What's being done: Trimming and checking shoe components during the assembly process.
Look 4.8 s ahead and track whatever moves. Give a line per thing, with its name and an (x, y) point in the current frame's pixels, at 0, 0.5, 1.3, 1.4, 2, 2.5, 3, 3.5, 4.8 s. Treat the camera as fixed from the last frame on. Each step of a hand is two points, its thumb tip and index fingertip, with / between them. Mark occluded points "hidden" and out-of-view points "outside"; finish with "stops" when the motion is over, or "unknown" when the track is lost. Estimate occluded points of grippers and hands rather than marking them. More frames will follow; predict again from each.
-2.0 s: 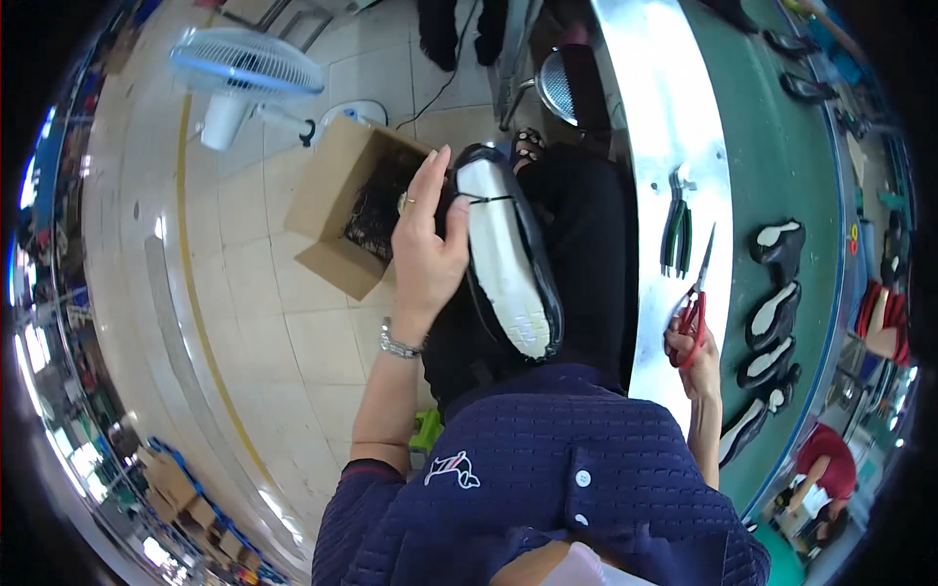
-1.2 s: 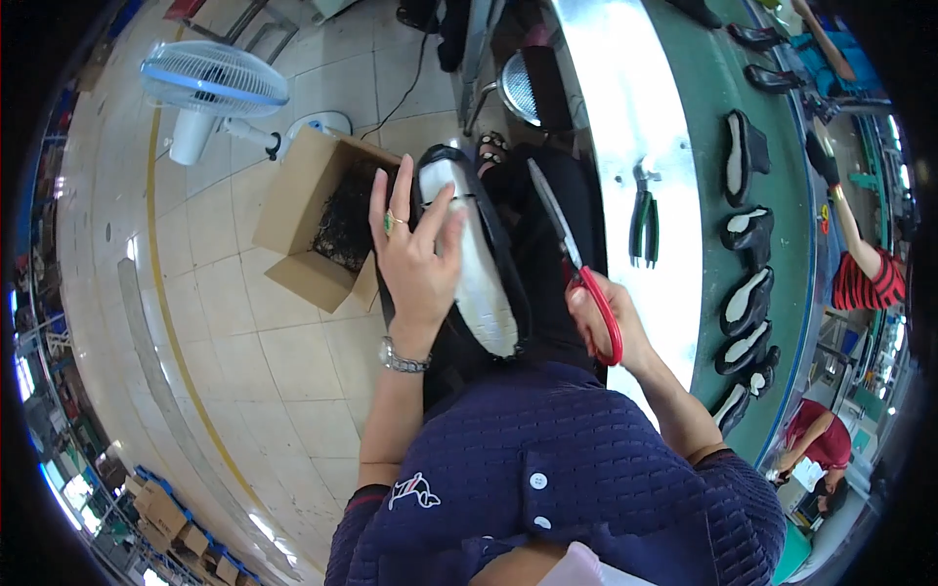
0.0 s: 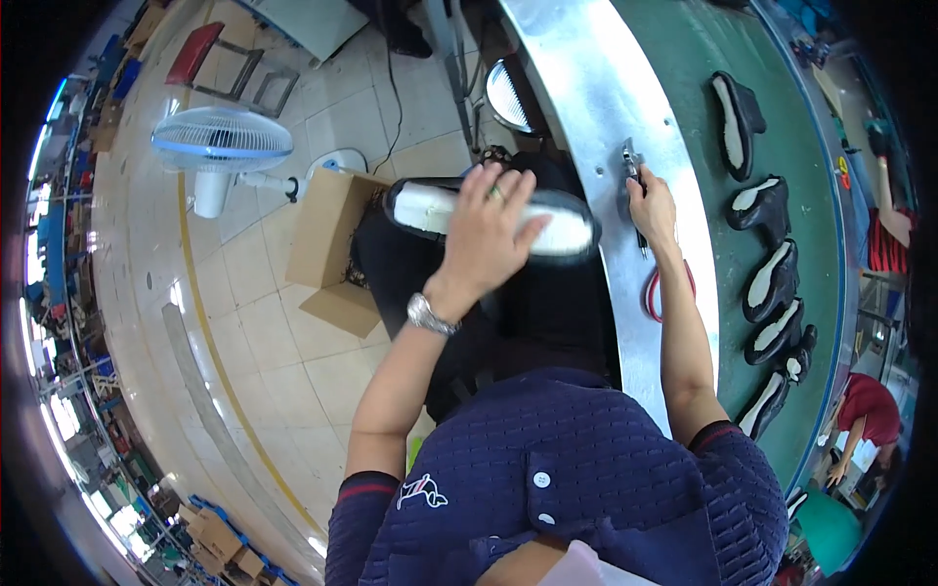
black ankle boot with white insole: (495, 221) (472, 149) (486, 179) (493, 177) (490, 166) (489, 163) (491, 160) (501, 158) (488, 159)
green-handled lasting pliers: (635, 188) (583, 160) (540, 128) (534, 131) (533, 127) (508, 132) (495, 150) (499, 197) (429, 185)
left hand: (542, 215)/(530, 178) (462, 109)/(448, 111) (507, 204)/(487, 152) (512, 201)/(491, 152) (512, 190)/(485, 144) (512, 187)/(481, 142) (509, 182)/(479, 145) (459, 189)/(433, 139) (445, 221)/(406, 179)
right hand: (632, 182)/(641, 171) (567, 167)/(550, 122) (561, 156)/(531, 111) (541, 145)/(527, 92) (542, 142)/(523, 93) (526, 148)/(505, 100) (521, 164)/(501, 116) (500, 209)/(489, 183) (474, 192)/(446, 142)

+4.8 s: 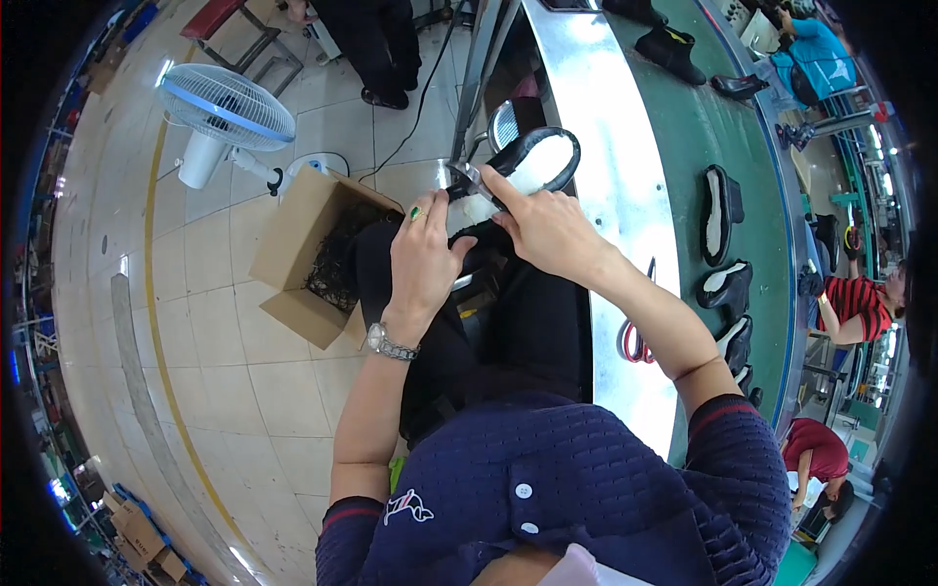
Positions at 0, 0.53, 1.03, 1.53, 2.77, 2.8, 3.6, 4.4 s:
black ankle boot with white insole: (498, 190) (496, 225) (447, 291) (461, 290) (461, 289) (457, 291) (467, 285) (464, 292)
green-handled lasting pliers: (498, 201) (553, 203) (476, 302) (489, 323) (449, 281) (448, 282) (483, 334) (466, 370)
left hand: (464, 240)/(441, 190) (474, 271)/(410, 190) (413, 303)/(411, 295) (417, 286)/(441, 260) (456, 304)/(431, 247) (456, 309)/(430, 246) (434, 311)/(441, 272) (485, 368)/(437, 282)
right hand: (503, 218)/(489, 165) (559, 211)/(552, 171) (508, 320)/(472, 275) (510, 338)/(469, 299) (481, 293)/(432, 252) (479, 295)/(432, 253) (536, 313)/(459, 335) (519, 354)/(442, 351)

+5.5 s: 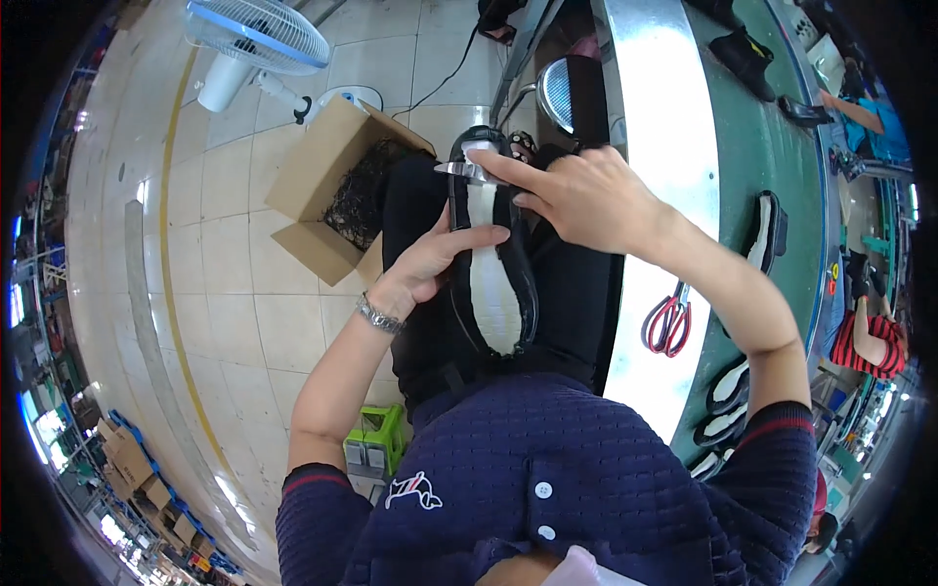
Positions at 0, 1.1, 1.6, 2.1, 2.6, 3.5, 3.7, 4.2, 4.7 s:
black ankle boot with white insole: (491, 246) (504, 306) (494, 280) (454, 294) (482, 238) (764, 176) stops
black ankle boot with white insole: (743, 63) (743, 63) (743, 63) (743, 63) (743, 63) (758, 82) (751, 82) (738, 172) (539, 263)
green-handled lasting pliers: (501, 177) (584, 359) (574, 337) (663, 252) (679, 267) stops
left hand: (501, 228)/(489, 195) (557, 275)/(536, 264) (545, 244)/(528, 246) (504, 292)/(510, 227) (439, 133)/(498, 145) (526, 168)/(532, 175) (515, 165)/(523, 171) (620, 260)/(620, 147) (533, 330)/(524, 226)
right hand: (526, 193)/(480, 141) (559, 357)/(590, 391) (547, 338)/(580, 362) (659, 274)/(672, 237) (589, 357)/(593, 305) (732, 54)/(757, 55) (734, 54)/(740, 60) (819, 147)/(804, 148) (645, 221)/(627, 204)

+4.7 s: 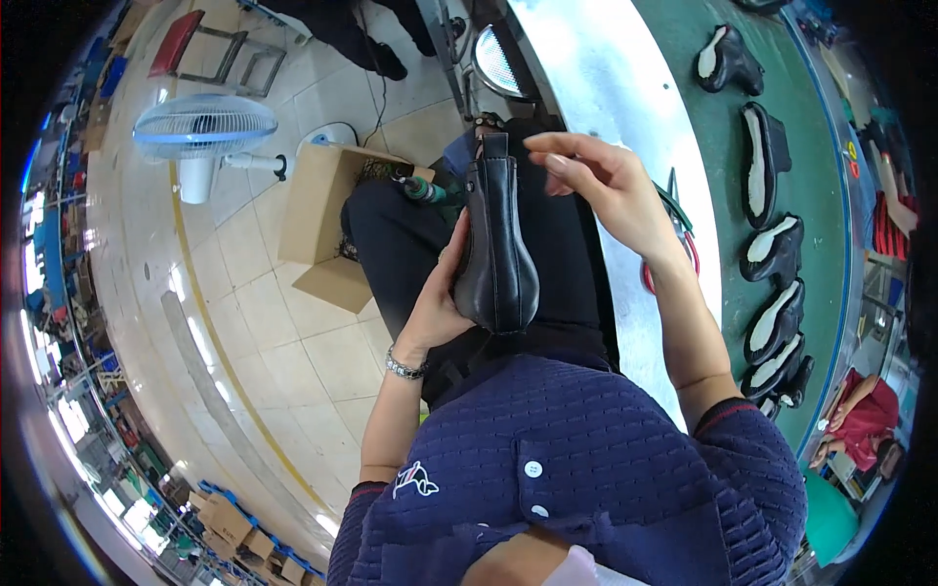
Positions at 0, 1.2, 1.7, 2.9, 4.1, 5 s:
black ankle boot with white insole: (495, 242) (293, 227) (244, 223) (282, 260) (418, 237) (296, 223)
red-handled scissors: (676, 242) (676, 242) (676, 242) (676, 242) (672, 242) (460, 266)
green-handled lasting pliers: (673, 209) (420, 184) (439, 170) (382, 108) (620, 133) (620, 133)
left hand: (502, 310)/(461, 213) (397, 176)/(367, 154) (375, 181)/(374, 159) (386, 191)/(385, 162) (354, 199)/(360, 170) (377, 203)/(381, 198)
right hand: (551, 165)/(531, 154) (450, 214)/(438, 141) (454, 191)/(432, 130) (397, 161)/(337, 86) (671, 263)/(692, 252) (475, 266)/(494, 322)

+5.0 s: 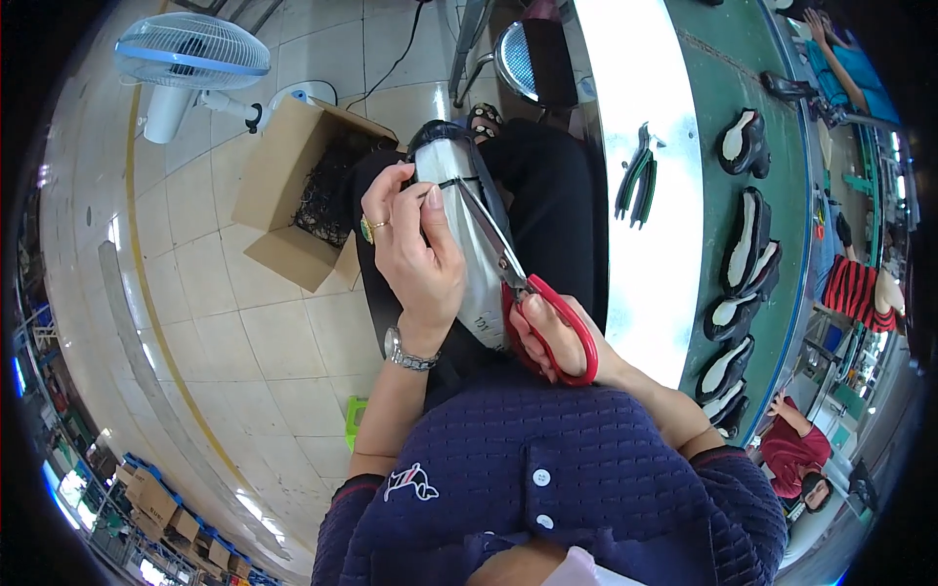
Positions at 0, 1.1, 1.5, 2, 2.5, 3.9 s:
black ankle boot with white insole: (466, 234) (505, 238) (507, 107) (529, 135) (527, 163) (523, 149)
red-handled scissors: (520, 286) (659, 262) stops
green-handled lasting pliers: (640, 171) (640, 171) (632, 148) (613, 154) (600, 185) (617, 128)
left hand: (427, 193)/(430, 188) (526, 227)/(543, 183) (527, 64)/(525, 47) (537, 194)/(515, 76) (539, 196)/(551, 121) (545, 179)/(544, 125)
right hand: (537, 288)/(530, 342) (655, 258)/(667, 246) (607, 137)/(627, 136) (599, 169)/(581, 113) (588, 201)/(596, 149) (606, 145)/(612, 93)

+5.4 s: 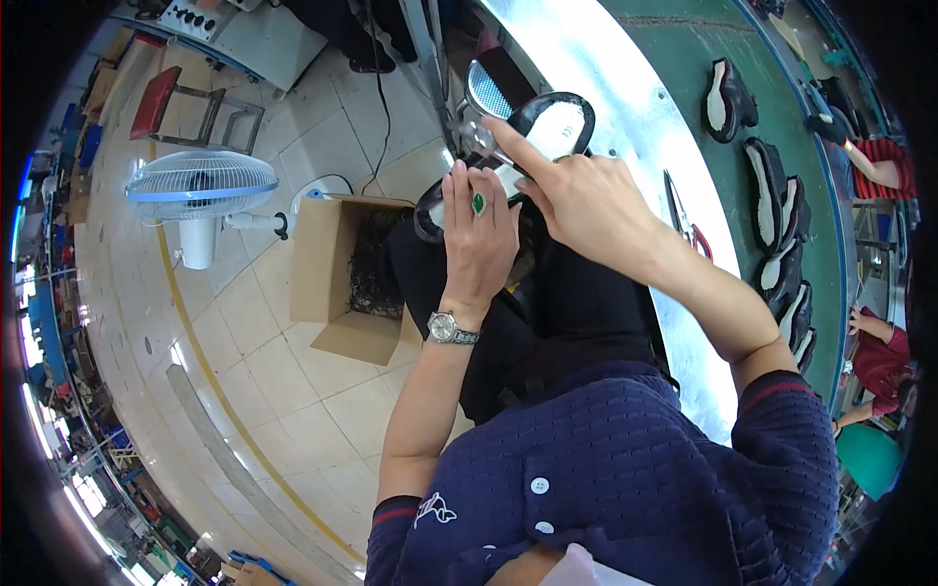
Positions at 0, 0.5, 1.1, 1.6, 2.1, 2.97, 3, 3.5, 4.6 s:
black ankle boot with white insole: (509, 166) (508, 173) (480, 282) (475, 285) (478, 279) (474, 289) (476, 287) (481, 282) (489, 275)
green-handled lasting pliers: (513, 161) (490, 182) (577, 264) (482, 319) (506, 322) (438, 258) (441, 266) (454, 329) (483, 327)
left hand: (513, 210)/(490, 172) (482, 230)/(442, 180) (496, 320)/(431, 272) (453, 328)/(441, 311) (440, 282)/(450, 249) (464, 290)/(448, 242) (466, 292)/(449, 242) (486, 337)/(468, 266) (499, 328)/(477, 276)
right hand: (536, 195)/(504, 117) (506, 206)/(480, 141) (572, 291)/(559, 240) (533, 326)/(481, 301) (540, 333)/(481, 303) (480, 274)/(418, 250) (476, 280)/(413, 254) (491, 322)/(422, 308) (537, 310)/(449, 322)

